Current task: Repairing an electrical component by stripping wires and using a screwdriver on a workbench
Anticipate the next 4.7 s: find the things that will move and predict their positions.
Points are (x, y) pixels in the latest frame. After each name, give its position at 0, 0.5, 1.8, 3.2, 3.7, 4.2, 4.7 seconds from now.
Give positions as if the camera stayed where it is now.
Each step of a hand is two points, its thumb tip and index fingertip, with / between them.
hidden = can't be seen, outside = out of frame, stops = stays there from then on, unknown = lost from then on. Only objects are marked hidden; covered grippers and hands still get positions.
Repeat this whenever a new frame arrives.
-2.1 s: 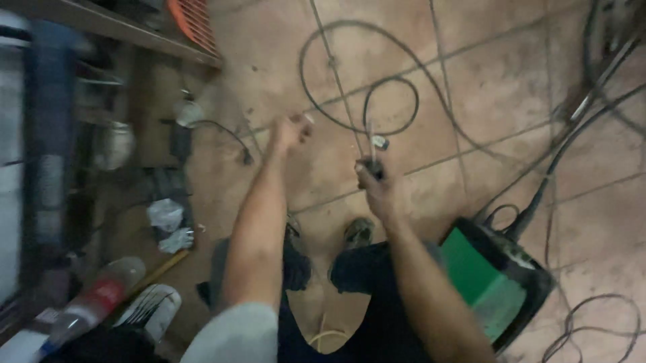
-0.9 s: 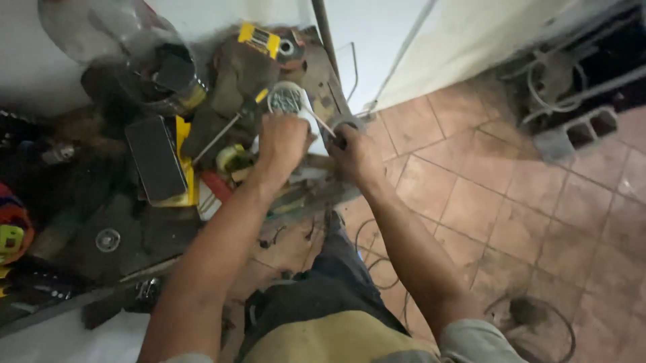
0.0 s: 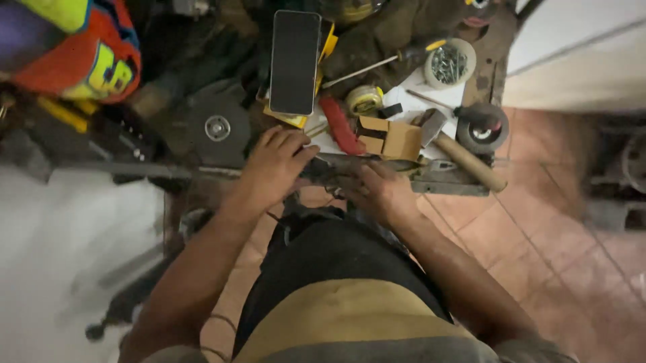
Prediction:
black and red angle grinder: (271, 159) (273, 150) (278, 156) (268, 146) (277, 153) stops
left hand: (315, 165)/(310, 150) (312, 170)/(314, 149) (335, 177)/(338, 164) (328, 183)/(324, 179) (324, 174)/(322, 150) (321, 177)/(323, 151) (322, 182)/(323, 149)
right hand: (348, 188)/(353, 171) (339, 174)/(343, 167) (339, 188)/(343, 181) (336, 173)/(342, 182) (365, 180)/(365, 182) (347, 181)/(346, 178) (358, 165)/(351, 170)

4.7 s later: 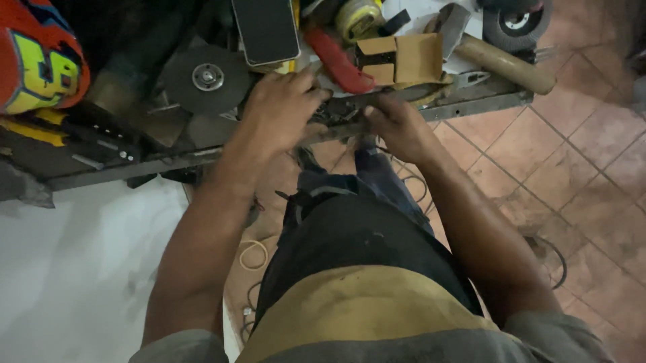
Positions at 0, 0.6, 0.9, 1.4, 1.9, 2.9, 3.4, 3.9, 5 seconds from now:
left hand: (333, 136)/(325, 96) (349, 137)/(343, 112) (345, 121)/(339, 108) (336, 125)/(335, 99) (325, 132)/(308, 104) (324, 130)/(325, 92) (323, 130)/(320, 95) (335, 119)/(337, 89) (348, 129)/(345, 134)
right hand: (370, 105)/(363, 113) (365, 125)/(357, 138) (365, 132)/(365, 147) (368, 130)/(369, 136) (372, 104)/(368, 109) (378, 99)/(373, 97) (380, 115)/(380, 119) (382, 112)/(380, 116) (376, 126)/(375, 120)

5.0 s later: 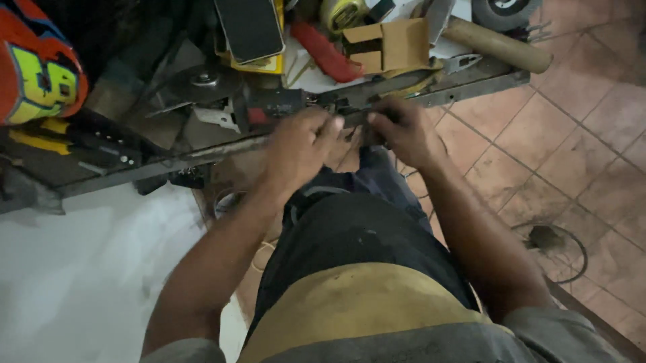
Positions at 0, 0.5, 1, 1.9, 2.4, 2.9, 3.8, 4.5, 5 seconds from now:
yellow-handled pliers: (435, 72) (435, 72) (425, 85) (440, 153) (392, 134) (418, 75) stops
small open cardboard box: (387, 46) (387, 46) (387, 46) (387, 46) (387, 46) (387, 46) (393, 36) outside outside
left hand: (338, 119)/(337, 125) (351, 130)/(348, 122) (351, 131)/(356, 125) (350, 129)/(360, 132) (347, 127)/(347, 122) (340, 138)/(339, 131) (218, 172)/(228, 159) (202, 66)/(133, 4) (180, 38)/(135, 6)
right hand: (369, 117)/(369, 111) (414, 98)/(414, 84) (386, 94)/(428, 76) (446, 189)/(405, 131) (394, 156)/(390, 131) (409, 89)/(418, 78) (386, 59)/(403, 60) (214, 31)/(212, 8) (350, 72)/(360, 48)

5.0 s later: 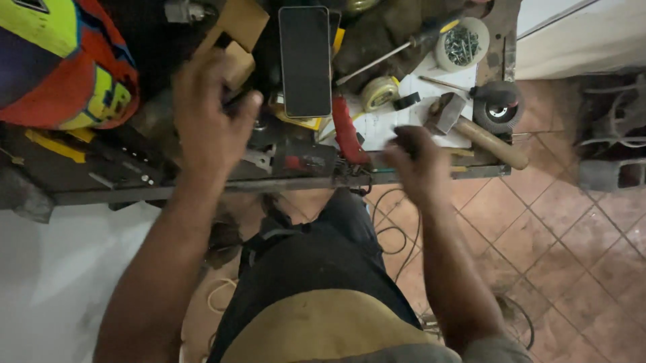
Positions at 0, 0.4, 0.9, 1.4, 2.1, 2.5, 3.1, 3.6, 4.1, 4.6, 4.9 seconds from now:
small open cardboard box: (230, 42) (239, 71) hidden hidden hidden hidden hidden hidden hidden hidden hidden
red utility knife: (348, 133) (390, 142) (423, 200) (411, 205) (394, 195) (386, 195) (400, 189) (387, 191) (391, 176) (389, 190) (386, 190)
left hand: (258, 90)/(233, 60) (355, 196)/(354, 195) (371, 188)/(363, 183) (360, 199)/(366, 185) (375, 199)/(362, 177) (362, 189)/(366, 193) (369, 191)/(368, 177) (370, 192)/(358, 171) (371, 188)/(365, 186) (374, 193)/(362, 176) (371, 188)/(365, 180)
right hand: (387, 144)/(396, 125) (408, 159)/(402, 119) (432, 212)/(408, 191) (401, 211)/(398, 193) (383, 207)/(377, 184) (374, 206)/(371, 186) (390, 194)/(387, 179) (377, 202)/(371, 182) (384, 187)/(385, 169) (378, 201)/(372, 180) (376, 198)/(372, 179)

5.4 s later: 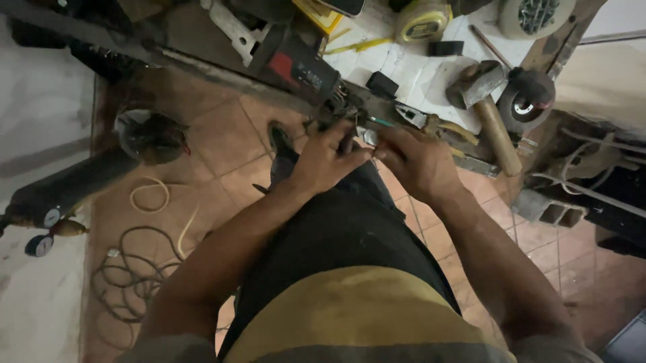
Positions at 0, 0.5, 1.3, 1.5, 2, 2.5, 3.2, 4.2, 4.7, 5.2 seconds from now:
red utility knife: (383, 147) (378, 146) (381, 148) (378, 144) (379, 135) (394, 150) (397, 147) (396, 144) (389, 157) (395, 136)
left hand: (363, 150)/(353, 137) (367, 143)/(359, 125) (364, 144)/(357, 120) (363, 140)/(350, 115) (357, 136)/(360, 123) (353, 131)/(356, 128) (362, 117)/(365, 139) (355, 120)/(356, 125) (355, 122)/(361, 125) (359, 129)/(358, 131)
right hand: (371, 152)/(375, 128) (368, 156)/(367, 129) (370, 155)/(371, 127) (369, 152)/(368, 125) (371, 141)/(374, 120) (364, 148)/(369, 139) (354, 142)/(363, 135) (367, 144)/(378, 149) (361, 142)/(363, 148) (366, 136)/(384, 143)

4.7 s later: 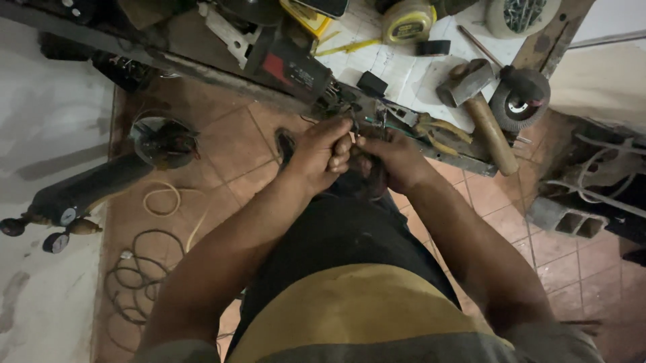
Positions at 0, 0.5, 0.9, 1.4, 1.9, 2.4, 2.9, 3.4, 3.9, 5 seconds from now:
red utility knife: (382, 156) (388, 136) (390, 141) (366, 130) (359, 136) (371, 162) (362, 173) (417, 99) (425, 124) (425, 124)
small black switch with wires: hidden (345, 131) (351, 138) (335, 136) (330, 148) (340, 163) (316, 160) (330, 173) (330, 171) (302, 209)
left hand: (348, 122)/(354, 126) (350, 128)/(351, 131) (355, 131)/(344, 137) (347, 144)/(331, 160) (342, 159)/(330, 164) (338, 166)/(322, 173) (327, 156)/(327, 160) (326, 157)/(335, 181) (331, 168)/(332, 155) (311, 214)/(309, 207)
right hand: (353, 141)/(355, 147) (358, 136)/(377, 143) (357, 141)/(366, 137) (341, 131)/(370, 149) (341, 130)/(356, 148) (357, 128)/(364, 144) (343, 171)/(340, 160) (402, 106)/(420, 89) (363, 160)/(356, 153) (326, 220)/(320, 211)

